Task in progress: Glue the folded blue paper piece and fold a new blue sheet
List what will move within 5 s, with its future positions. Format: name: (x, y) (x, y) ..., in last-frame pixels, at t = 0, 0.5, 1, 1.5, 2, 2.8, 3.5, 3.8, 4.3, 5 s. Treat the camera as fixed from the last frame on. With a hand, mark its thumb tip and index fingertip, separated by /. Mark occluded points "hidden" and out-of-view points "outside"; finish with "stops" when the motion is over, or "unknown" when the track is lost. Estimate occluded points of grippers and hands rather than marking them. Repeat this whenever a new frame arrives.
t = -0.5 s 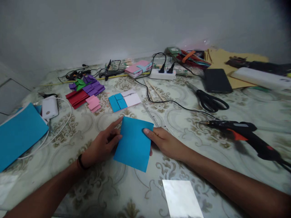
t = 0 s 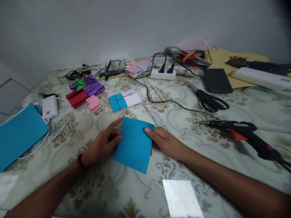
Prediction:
left hand: (123, 136)/(123, 120) (124, 138)/(121, 141) (123, 138)/(120, 143) (124, 138)/(118, 145) (124, 138)/(119, 144) (125, 139)/(120, 144) stops
right hand: (145, 127)/(149, 153) (143, 128)/(149, 153) (143, 128)/(148, 153) (144, 126)/(149, 153) (140, 133)/(149, 156) (138, 134)/(150, 155) (138, 136)/(150, 155) (138, 137)/(151, 154) (138, 139)/(152, 154) (137, 139)/(155, 153)

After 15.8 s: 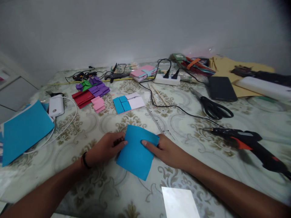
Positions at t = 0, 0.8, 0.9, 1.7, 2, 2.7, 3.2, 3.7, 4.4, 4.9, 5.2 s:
right hand: (140, 141)/(156, 153) (140, 141)/(157, 155) (141, 141)/(156, 155) (140, 141)/(154, 156) (140, 142)/(154, 157) (140, 142)/(155, 157) (140, 142)/(156, 157) (140, 142)/(156, 156) (141, 141)/(156, 155) (140, 141)/(152, 154) (140, 141)/(150, 155)

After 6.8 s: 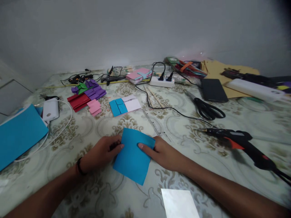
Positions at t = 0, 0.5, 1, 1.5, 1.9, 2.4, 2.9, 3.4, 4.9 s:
right hand: (136, 145)/(149, 159) (137, 144)/(149, 159) (138, 143)/(146, 153) (137, 144)/(148, 154) (137, 144)/(148, 155) stops

